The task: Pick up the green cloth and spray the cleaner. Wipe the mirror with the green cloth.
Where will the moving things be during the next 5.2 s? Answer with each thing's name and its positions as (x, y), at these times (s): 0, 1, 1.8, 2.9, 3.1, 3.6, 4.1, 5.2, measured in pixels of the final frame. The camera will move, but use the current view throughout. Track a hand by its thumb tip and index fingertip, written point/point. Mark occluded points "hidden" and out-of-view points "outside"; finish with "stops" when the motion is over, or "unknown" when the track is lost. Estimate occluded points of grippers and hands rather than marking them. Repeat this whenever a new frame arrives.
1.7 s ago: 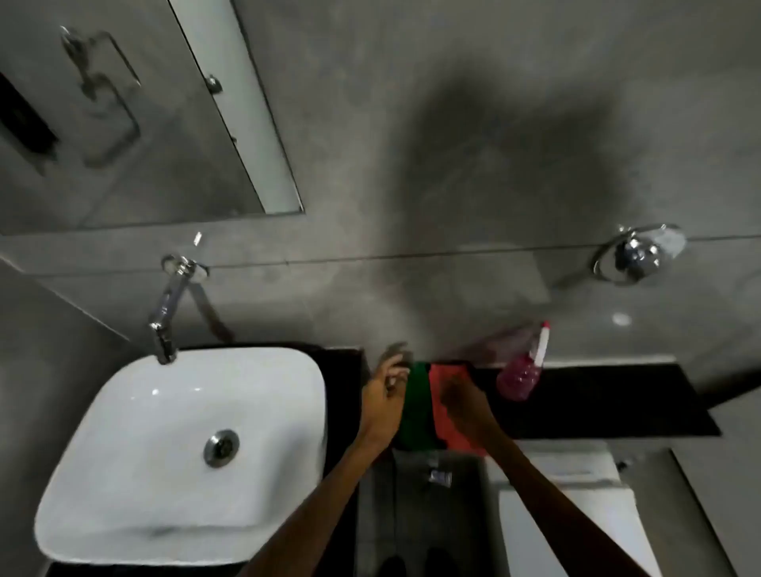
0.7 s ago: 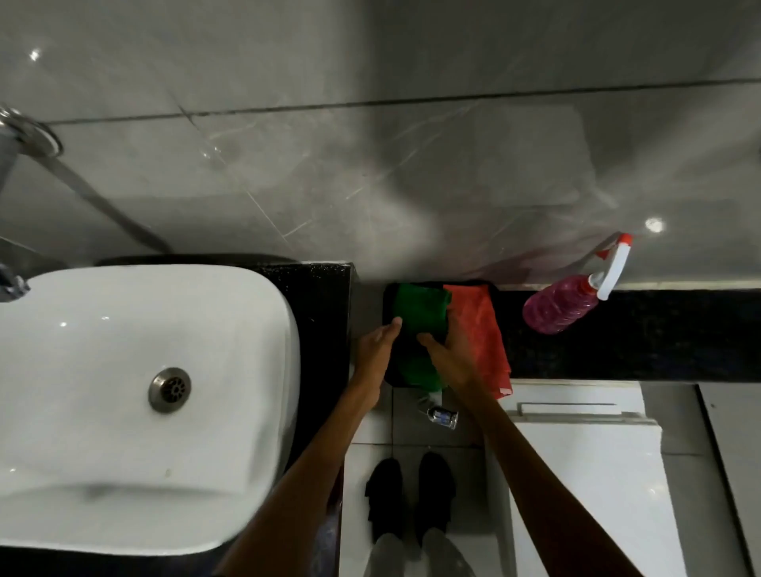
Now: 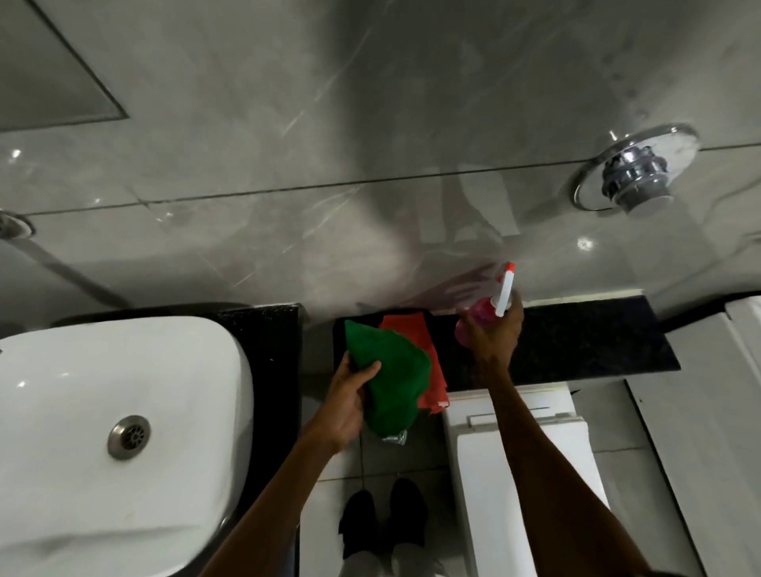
green cloth: (392, 375) (306, 330) (329, 331) (307, 387) (156, 362) hidden hidden hidden
pink spray bottle: (483, 316) (379, 495) (417, 475) (480, 334) stops
left hand: (381, 369)/(380, 346) (294, 330)/(297, 299) (315, 330)/(317, 300) (287, 358)/(288, 321) (156, 317)/(174, 267) unknown
right hand: (462, 312)/(507, 293) (327, 396)/(335, 412) (362, 406)/(371, 405) (352, 347)/(344, 340) (107, 311)/(109, 317) unknown

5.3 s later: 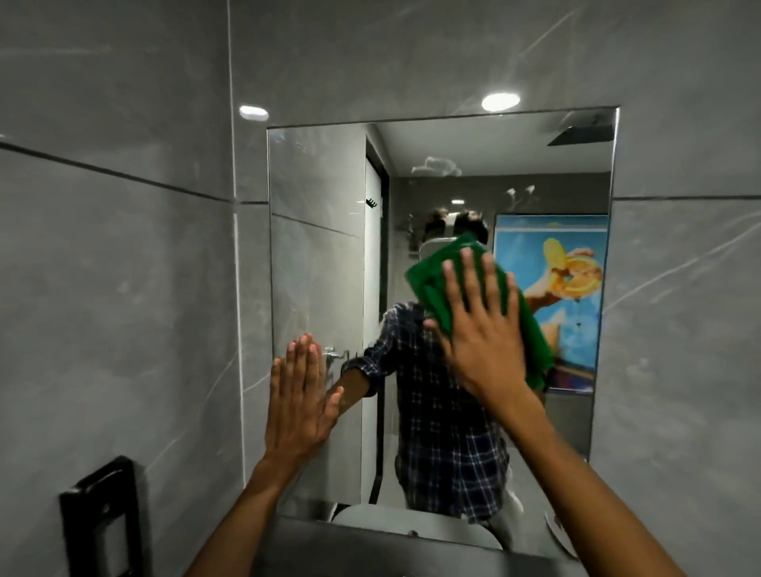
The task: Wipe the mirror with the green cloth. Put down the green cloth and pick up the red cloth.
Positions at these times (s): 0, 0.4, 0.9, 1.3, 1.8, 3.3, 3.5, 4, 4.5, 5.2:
green cloth: (476, 303) (413, 249) (472, 192) (468, 179) (327, 246) outside outside outside outside hidden
red cloth: outside outside outside outside outside outside outside outside outside (542, 444)
left hand: (333, 386)/(311, 343) (332, 388)/(310, 344) (336, 390)/(311, 347) (331, 387)/(309, 344) (331, 386)/(311, 344) outside outside outside outside (520, 463)/(511, 442)
right hand: (429, 314)/(457, 260) (371, 272)/(384, 213) (423, 209)/(436, 153) (413, 152)/(475, 126) (288, 277)/(285, 224) outside outside outside outside (579, 466)/(576, 442)

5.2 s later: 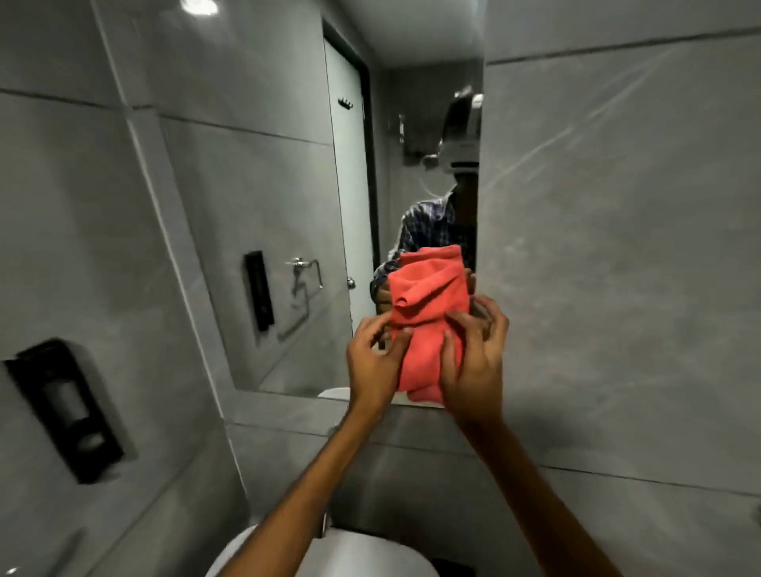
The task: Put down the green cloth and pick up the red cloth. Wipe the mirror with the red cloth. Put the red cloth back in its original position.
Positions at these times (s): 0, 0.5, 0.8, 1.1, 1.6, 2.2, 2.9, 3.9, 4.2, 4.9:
red cloth: (428, 319) (425, 279) (333, 246) (383, 241) (344, 239) (433, 122) (187, 119) (373, 425) (480, 552) outside
left hand: (406, 334)/(402, 319) (294, 297)/(261, 257) (248, 267)/(215, 235) (252, 268)/(220, 236) (244, 267)/(220, 233) (247, 268)/(222, 234) (251, 269)/(224, 235) (257, 331)/(221, 316) (443, 545)/(485, 551) outside
right hand: (450, 333)/(450, 314) (399, 285)/(441, 252) (300, 246)/(321, 200) (378, 260)/(372, 209) (353, 258)/(321, 204) (411, 127)/(437, 58) (178, 136)/(137, 86) (372, 429)/(364, 388) (487, 566)/(474, 506) outside

